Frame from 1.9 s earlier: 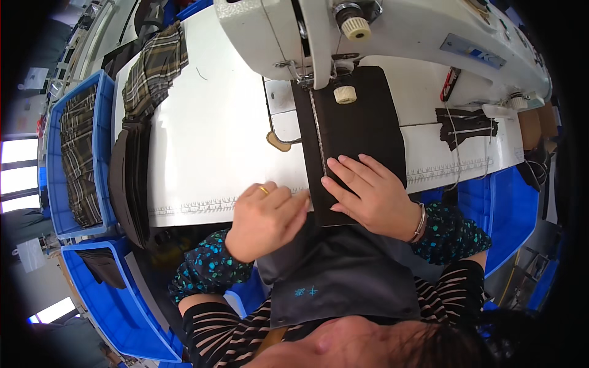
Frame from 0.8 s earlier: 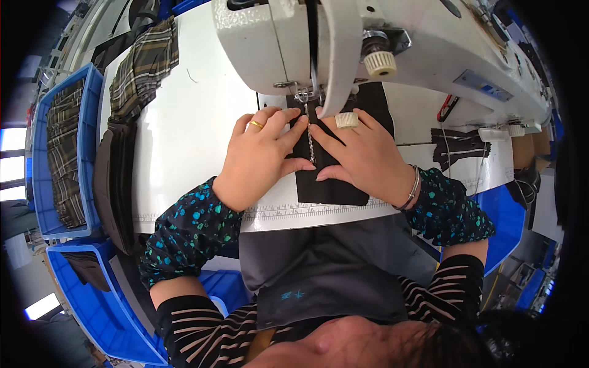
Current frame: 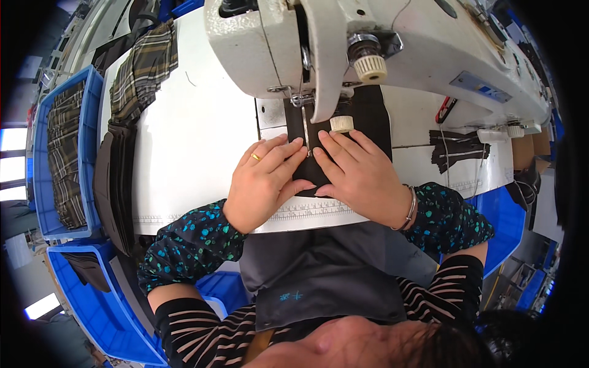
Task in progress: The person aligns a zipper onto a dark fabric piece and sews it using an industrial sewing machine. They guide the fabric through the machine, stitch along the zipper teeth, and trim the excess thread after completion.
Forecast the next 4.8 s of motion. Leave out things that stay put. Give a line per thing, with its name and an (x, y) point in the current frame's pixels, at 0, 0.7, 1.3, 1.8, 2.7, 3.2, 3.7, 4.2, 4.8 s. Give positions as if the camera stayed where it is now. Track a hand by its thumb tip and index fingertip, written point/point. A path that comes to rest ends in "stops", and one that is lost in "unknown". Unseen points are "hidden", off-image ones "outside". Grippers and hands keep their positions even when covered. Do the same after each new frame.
dark fabric piece with zipper: (339, 134) (344, 138) (343, 123) (333, 132) (335, 132) (334, 132) (334, 129) (332, 126) (347, 165)
left hand: (307, 186)/(303, 149) (305, 186)/(308, 150) (308, 156)/(304, 126) (307, 164)/(303, 133) (302, 165)/(297, 133) (301, 165)/(298, 135) (302, 156)/(297, 128) (295, 151)/(291, 126) (299, 172)/(293, 136)
right hand: (323, 196)/(320, 151) (327, 197)/(322, 153) (325, 164)/(326, 135) (334, 136)/(326, 128) (319, 151)/(311, 131) (322, 147)/(312, 131) (320, 142)/(310, 126) (335, 137)/(338, 115) (316, 175)/(319, 146)

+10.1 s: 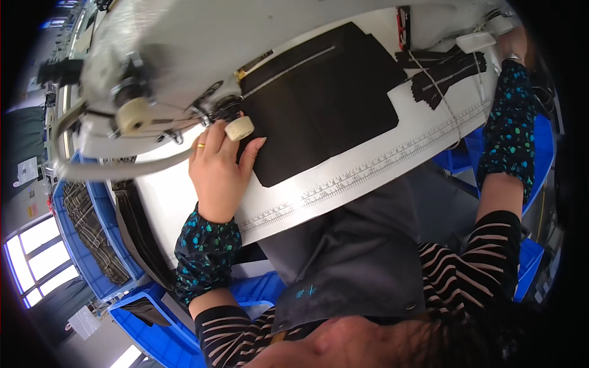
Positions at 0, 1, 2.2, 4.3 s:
dark fabric piece with zipper: (318, 103) (308, 111) (303, 88) (305, 192)
red and black thread snips: (404, 28) (404, 28) (404, 28) (404, 14)
left hand: (258, 138)/(239, 112) (268, 130)/(246, 107) (266, 125)/(253, 107) (262, 194)/(233, 179)

